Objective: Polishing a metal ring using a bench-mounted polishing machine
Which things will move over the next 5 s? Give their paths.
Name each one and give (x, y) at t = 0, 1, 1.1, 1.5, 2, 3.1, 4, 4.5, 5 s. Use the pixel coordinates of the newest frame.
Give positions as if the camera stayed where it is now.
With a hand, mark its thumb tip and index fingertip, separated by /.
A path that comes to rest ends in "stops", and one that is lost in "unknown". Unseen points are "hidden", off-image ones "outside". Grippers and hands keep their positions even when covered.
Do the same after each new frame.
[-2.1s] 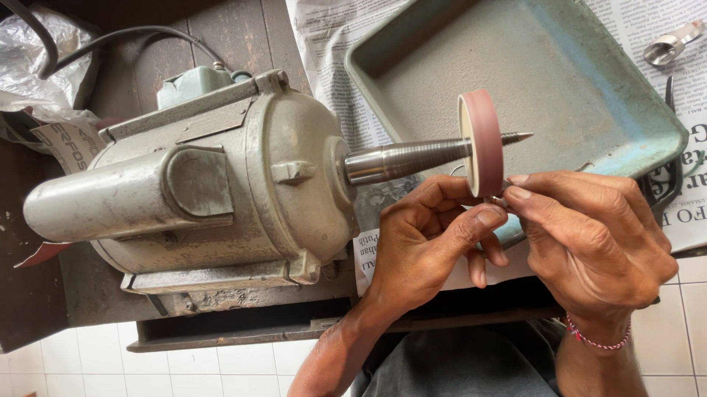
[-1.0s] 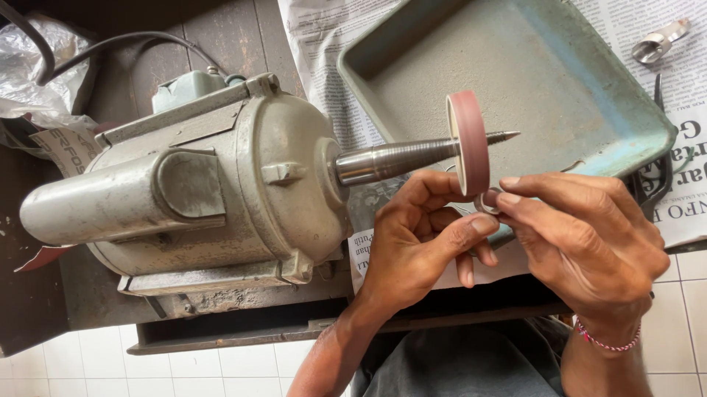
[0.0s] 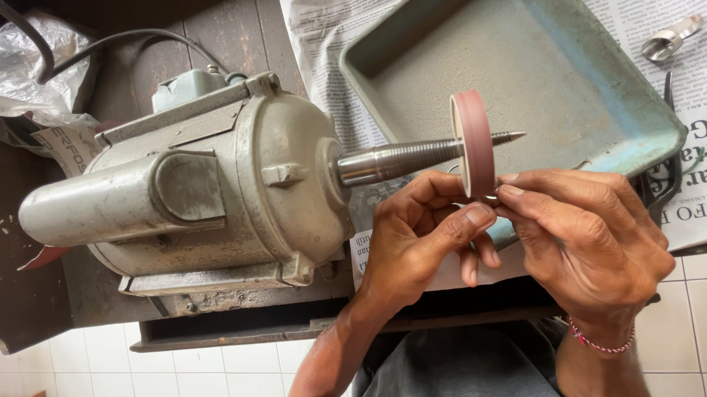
left hand: (488, 214)/(483, 202) (482, 202)/(488, 190) (483, 208)/(492, 194) (479, 205)/(489, 195) (478, 200)/(490, 187) (474, 201)/(489, 189) (481, 207)/(496, 185) (483, 212)/(491, 193) (481, 202)/(496, 181)
right hand: (511, 200)/(514, 194) (497, 186)/(509, 187) (500, 195)/(515, 194) (499, 191)/(514, 192) (492, 183)/(509, 186) (493, 192)/(510, 190) (499, 183)/(504, 185) (506, 199)/(500, 200) (500, 186)/(505, 193)

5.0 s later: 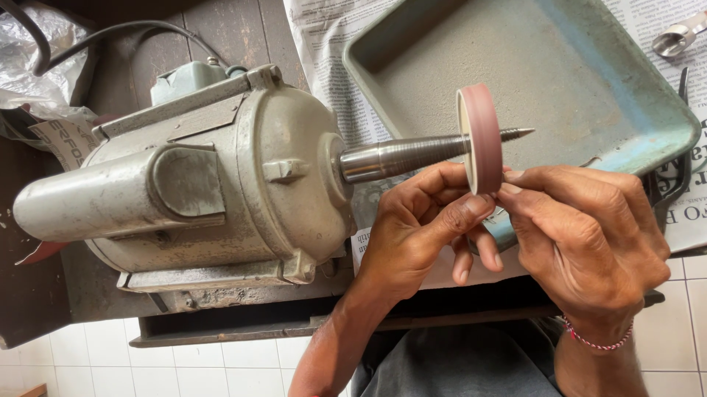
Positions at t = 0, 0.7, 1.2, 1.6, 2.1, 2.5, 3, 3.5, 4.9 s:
silver metal ring: hidden hidden (507, 223) (508, 223) (499, 196) (498, 193) (498, 195) (499, 196) (505, 204)
left hand: (486, 200)/(503, 179) (489, 198)/(504, 181) (508, 249)/(506, 207) (510, 251)/(504, 212) (497, 217)/(504, 198) (486, 203)/(499, 192) (484, 198)/(497, 187) (495, 219)/(492, 203) (500, 229)/(494, 207)
right hand: (507, 184)/(512, 192) (497, 177)/(514, 186) (541, 231)/(539, 226) (536, 228)/(536, 221) (533, 206)/(517, 202) (514, 192)/(510, 192) (504, 180)/(509, 185) (528, 205)/(521, 202) (528, 208)/(524, 212)

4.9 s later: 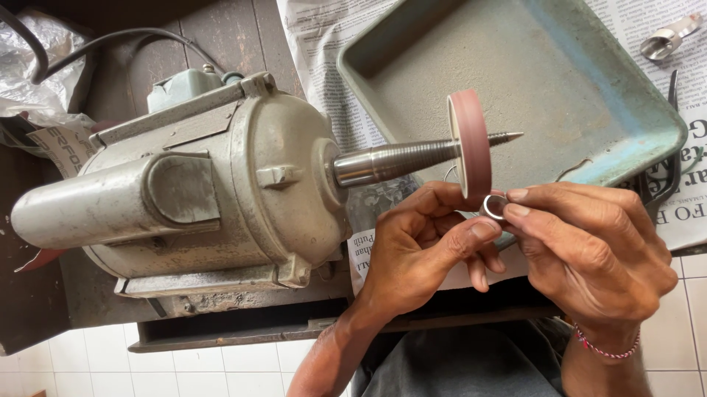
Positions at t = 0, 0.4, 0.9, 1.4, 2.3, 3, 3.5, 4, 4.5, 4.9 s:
silver metal ring: (497, 206) (486, 200) hidden hidden (493, 230) hidden hidden (492, 201) (500, 222) (488, 199)
left hand: (492, 232)/(487, 209) (486, 216)/(480, 194) (481, 204)/(482, 187) (486, 202)/(489, 182) (493, 257)/(487, 221) (480, 211)/(478, 196) (476, 201)/(481, 181) (489, 225)/(487, 194) (500, 248)/(500, 208) (491, 218)/(485, 198)
right hand: (519, 210)/(515, 214) (509, 192)/(509, 195) (496, 181)/(506, 185) (497, 177)/(503, 181) (517, 235)/(519, 229) (505, 187)/(509, 189) (495, 181)/(506, 185) (510, 208)/(514, 208) (519, 230)/(522, 227) (508, 198)/(507, 195)

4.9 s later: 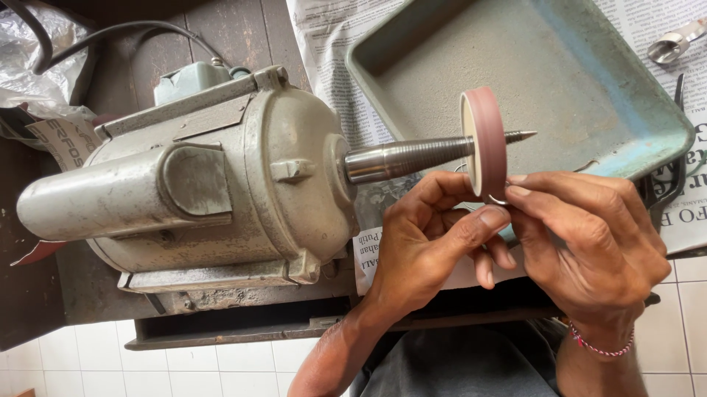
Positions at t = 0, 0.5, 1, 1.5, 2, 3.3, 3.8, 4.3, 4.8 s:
silver metal ring: (499, 197) (503, 203) (507, 209) (511, 215) (506, 209) hidden (501, 214) stops
left hand: (502, 216)/(494, 197) (494, 204)/(493, 184) (492, 198)/(493, 172) (509, 241)/(509, 204) (505, 233)/(501, 205) (492, 197)/(495, 176) (496, 233)/(495, 205) (495, 238)/(492, 214) (499, 234)/(512, 202)
right hand: (520, 196)/(519, 194) (511, 185)/(515, 187) (504, 175)/(512, 179) (526, 228)/(532, 221) (527, 215)/(534, 209) (509, 174)/(513, 179) (522, 215)/(527, 209) (534, 221)/(526, 222) (536, 227)/(524, 222)

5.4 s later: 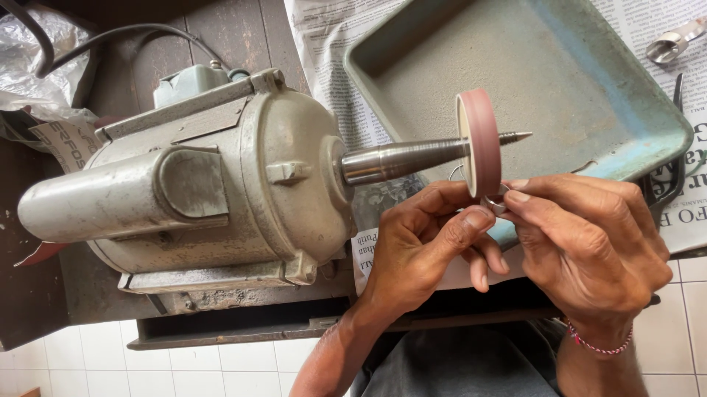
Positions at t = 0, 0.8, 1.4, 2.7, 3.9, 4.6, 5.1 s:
silver metal ring: (496, 202) (495, 196) hidden (504, 233) (498, 235) (499, 231) (500, 227)
left hand: (486, 216)/(498, 202) (480, 201)/(495, 188) (487, 205)/(497, 199) (502, 257)/(503, 219) (506, 263)/(487, 223) (495, 254)/(486, 219) (495, 246)/(498, 212)
right hand: (515, 202)/(519, 202) (502, 181)/(511, 188) (507, 186)/(514, 193) (534, 244)/(525, 236) (515, 235)/(509, 230) stops

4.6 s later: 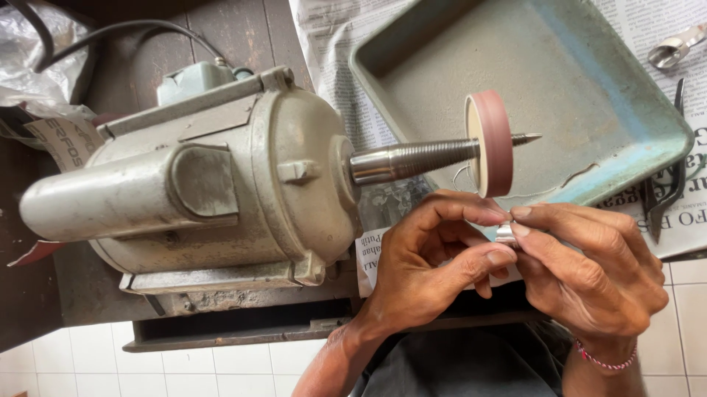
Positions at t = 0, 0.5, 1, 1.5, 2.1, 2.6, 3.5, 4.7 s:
silver metal ring: (507, 233) (508, 228) (509, 224) (508, 214) (510, 197) (506, 194) (508, 203) (507, 194)
left hand: (503, 255)/(494, 221) (503, 247)/(506, 213) (497, 241)/(500, 208) (501, 236)/(493, 210) (489, 209)/(488, 200) (486, 202)/(488, 193) (500, 222)/(493, 201) (497, 206)/(496, 192)
right hand: (521, 242)/(518, 233) (523, 238)/(519, 232) (521, 231)/(517, 224) (529, 222)/(524, 209) (520, 195)/(530, 185) (513, 189)/(526, 182) (524, 211)/(529, 197) (523, 182)/(520, 180)

